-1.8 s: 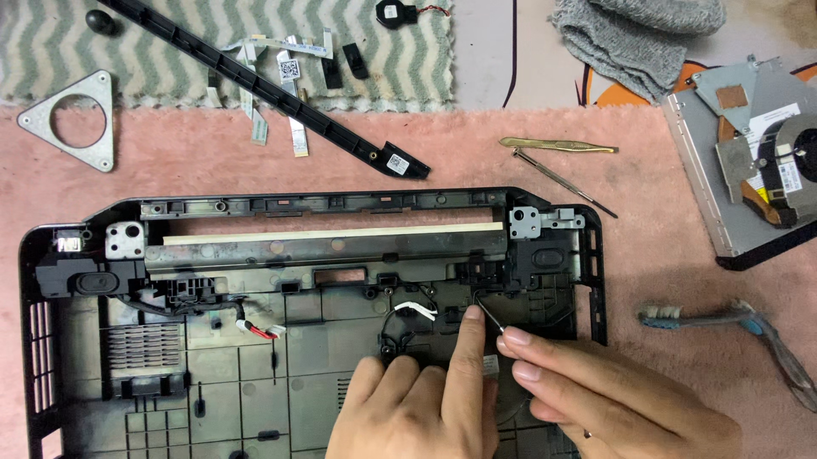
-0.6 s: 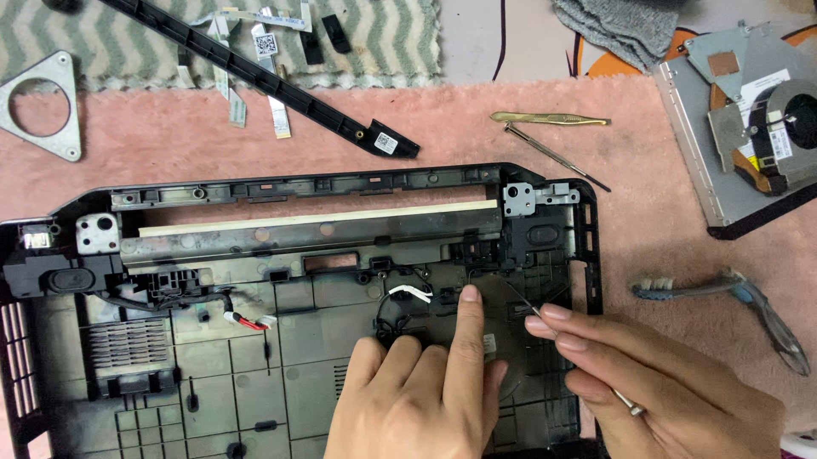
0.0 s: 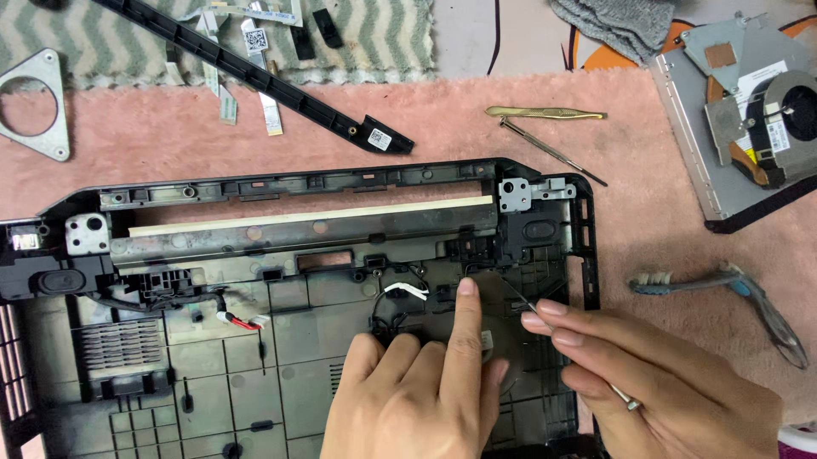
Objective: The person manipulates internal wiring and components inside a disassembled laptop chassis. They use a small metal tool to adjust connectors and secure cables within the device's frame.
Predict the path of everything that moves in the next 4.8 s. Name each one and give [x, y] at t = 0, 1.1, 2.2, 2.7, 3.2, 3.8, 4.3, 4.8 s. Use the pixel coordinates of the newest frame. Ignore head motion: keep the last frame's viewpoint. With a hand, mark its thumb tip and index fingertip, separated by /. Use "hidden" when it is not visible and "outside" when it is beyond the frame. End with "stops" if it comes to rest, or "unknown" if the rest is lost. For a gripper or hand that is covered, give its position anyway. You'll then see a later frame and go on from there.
small silver precision screwdriver: [567, 340] [541, 328] [537, 351] [527, 351] [527, 344] [541, 351] [573, 347] [561, 344]
left hand: [505, 350]/[467, 281] [503, 349]/[466, 278] [368, 394]/[340, 428] [358, 392]/[338, 417] [367, 387]/[346, 408] [477, 300]/[464, 292] [489, 307]/[488, 294] [480, 314]/[487, 295]
right hand: [569, 371]/[547, 335] [545, 347]/[526, 329] [568, 435]/[516, 349] [539, 427]/[506, 347] [534, 417]/[503, 339] [587, 428]/[517, 356] [581, 364]/[558, 340] [566, 423]/[535, 339]

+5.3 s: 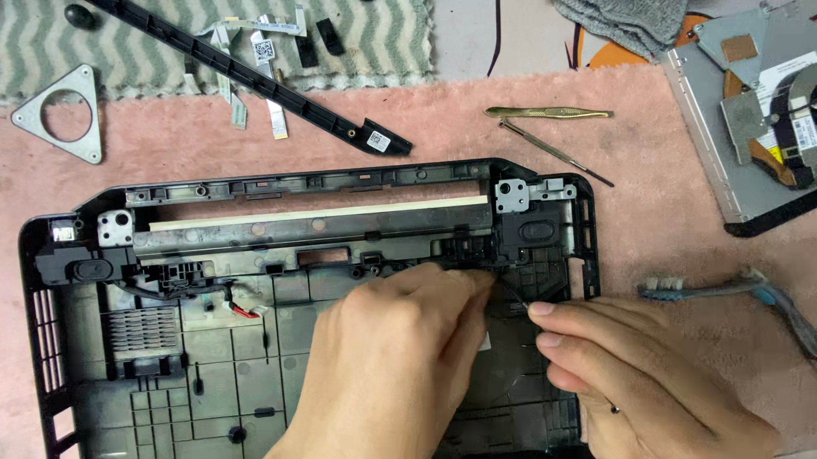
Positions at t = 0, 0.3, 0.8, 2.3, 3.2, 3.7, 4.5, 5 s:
small silver precision screwdriver: [557, 342] [552, 340] [537, 346] [553, 338] [557, 344] [530, 351] [547, 343] [561, 348]
thin black cable with white end: hidden hidden [417, 288] hidden hidden [400, 291] hidden hidden
left hand: [477, 308]/[480, 295] [467, 281]/[450, 282] [448, 289]/[433, 295] [455, 289]/[464, 313] [450, 286]/[434, 291] [399, 323]/[387, 323] [463, 296]/[432, 313] [467, 289]/[449, 292]
right hand: [551, 411]/[525, 337] [563, 426]/[524, 340] [548, 408]/[510, 341] [561, 398]/[525, 342] [568, 393]/[524, 341] [557, 451]/[496, 351] [578, 430]/[517, 348] [566, 367]/[529, 335]

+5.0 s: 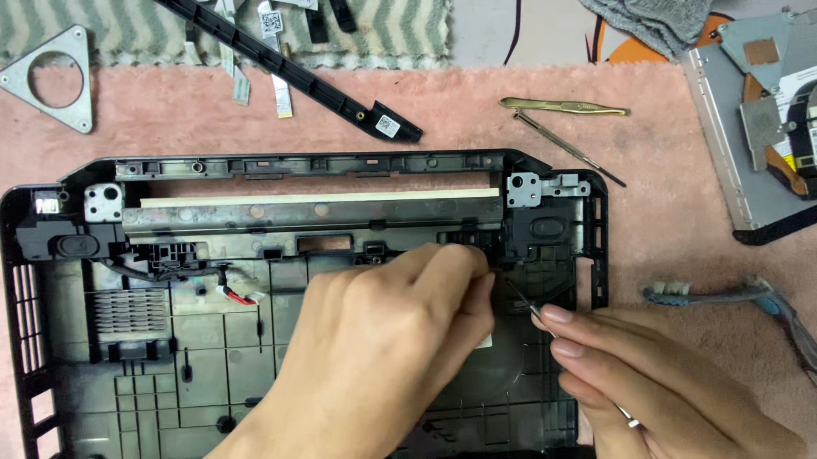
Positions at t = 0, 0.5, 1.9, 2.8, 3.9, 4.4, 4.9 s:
small silver precision screwdriver: [571, 349] [552, 337] [548, 345] [531, 334] [538, 272] stops
left hand: [477, 285]/[458, 286] [464, 274]/[465, 276] [411, 326]/[397, 317] [392, 327]/[378, 336] [379, 307]/[362, 314] [367, 307]/[349, 308] [372, 326]/[349, 327]
right hand: [574, 370]/[538, 335] [569, 417]/[529, 334] [566, 436]/[515, 336] [541, 358]/[508, 325] [531, 254]/[511, 238] [542, 274]/[513, 243] [531, 263]/[515, 253]

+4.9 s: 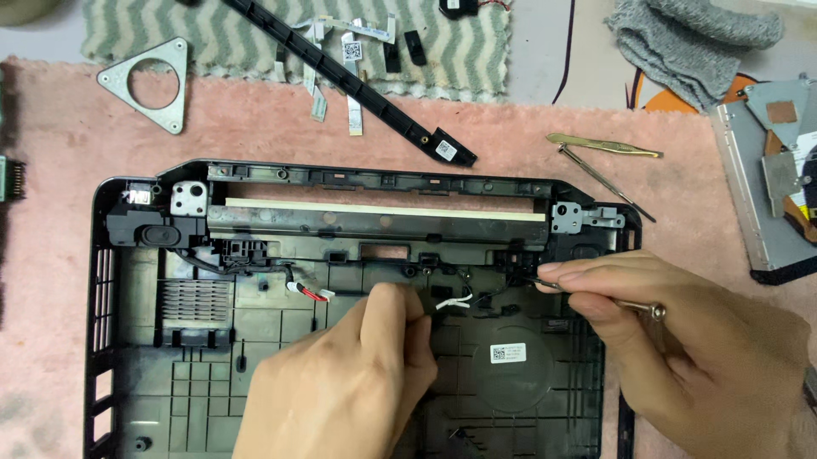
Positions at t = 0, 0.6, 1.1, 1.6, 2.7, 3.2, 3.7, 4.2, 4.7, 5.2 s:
small silver precision screwdriver: [592, 295] [588, 294] [590, 293] [592, 295] [634, 306] [613, 312] [614, 318] [592, 312] [592, 317] [602, 306]
left hand: [415, 331]/[396, 330] [412, 340]/[382, 331] [459, 322]/[440, 322] [465, 322]/[469, 320] [433, 319]/[454, 323] [483, 321]/[460, 312] [484, 321]/[458, 309] [491, 322]/[459, 310] [484, 318]/[459, 311] [489, 333]/[459, 313]
right hand: [582, 282]/[567, 273] [585, 289]/[558, 279] [587, 297]/[566, 271] [589, 292]/[568, 275] [633, 298]/[599, 286] [606, 293]/[565, 268] [615, 302]/[570, 291] [596, 299]/[566, 300] [609, 302]/[561, 311] [609, 297]/[575, 301]

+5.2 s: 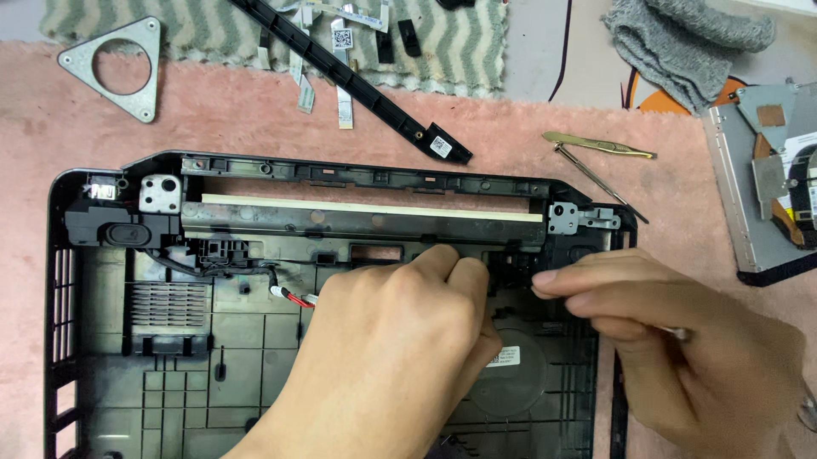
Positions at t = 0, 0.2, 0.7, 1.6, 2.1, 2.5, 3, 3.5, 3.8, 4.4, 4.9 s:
small silver precision screwdriver: [603, 306] [662, 308] [613, 318] [583, 310] [585, 320] [592, 331] [591, 333] [704, 290] [636, 299] [602, 306] [614, 301]
left hand: [483, 333]/[453, 313] [481, 332]/[453, 311] [480, 321]/[451, 312] [440, 330]/[461, 326] [434, 320]/[452, 321] [437, 321]/[452, 324] [439, 321]/[455, 319] [424, 339]/[443, 331] [423, 331]/[444, 325] [426, 331]/[444, 328] [455, 325]/[445, 327]
right hand: [611, 297]/[574, 300] [681, 308]/[624, 298] [552, 310]/[535, 285] [533, 307]/[529, 298] [536, 318]/[516, 293] [541, 336]/[512, 304] [544, 337]/[512, 304] [781, 329]/[650, 290] [648, 289]/[593, 277] [590, 292]/[567, 295] [594, 288]/[574, 292]

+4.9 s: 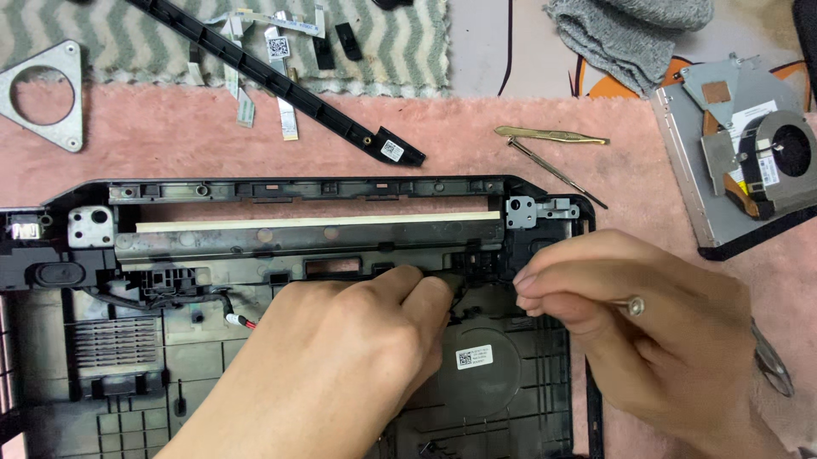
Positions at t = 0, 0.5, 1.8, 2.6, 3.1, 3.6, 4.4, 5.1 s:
small silver precision screwdriver: [564, 296] [551, 303] [540, 304] [542, 303] [556, 289] [538, 296] [540, 299] [503, 330]
left hand: [419, 332]/[408, 336] [424, 332]/[409, 331] [413, 335]/[420, 330] [428, 322]/[418, 327] [434, 320]/[418, 324] [437, 311]/[412, 319] [434, 312]/[425, 326] [349, 388]/[350, 371]
right hand: [543, 285]/[526, 290] [542, 290]/[515, 297] [526, 297]/[498, 296] [530, 293]/[500, 296] [543, 279]/[511, 295] [524, 289]/[497, 297] [530, 296]/[504, 304] [491, 335]/[457, 307]

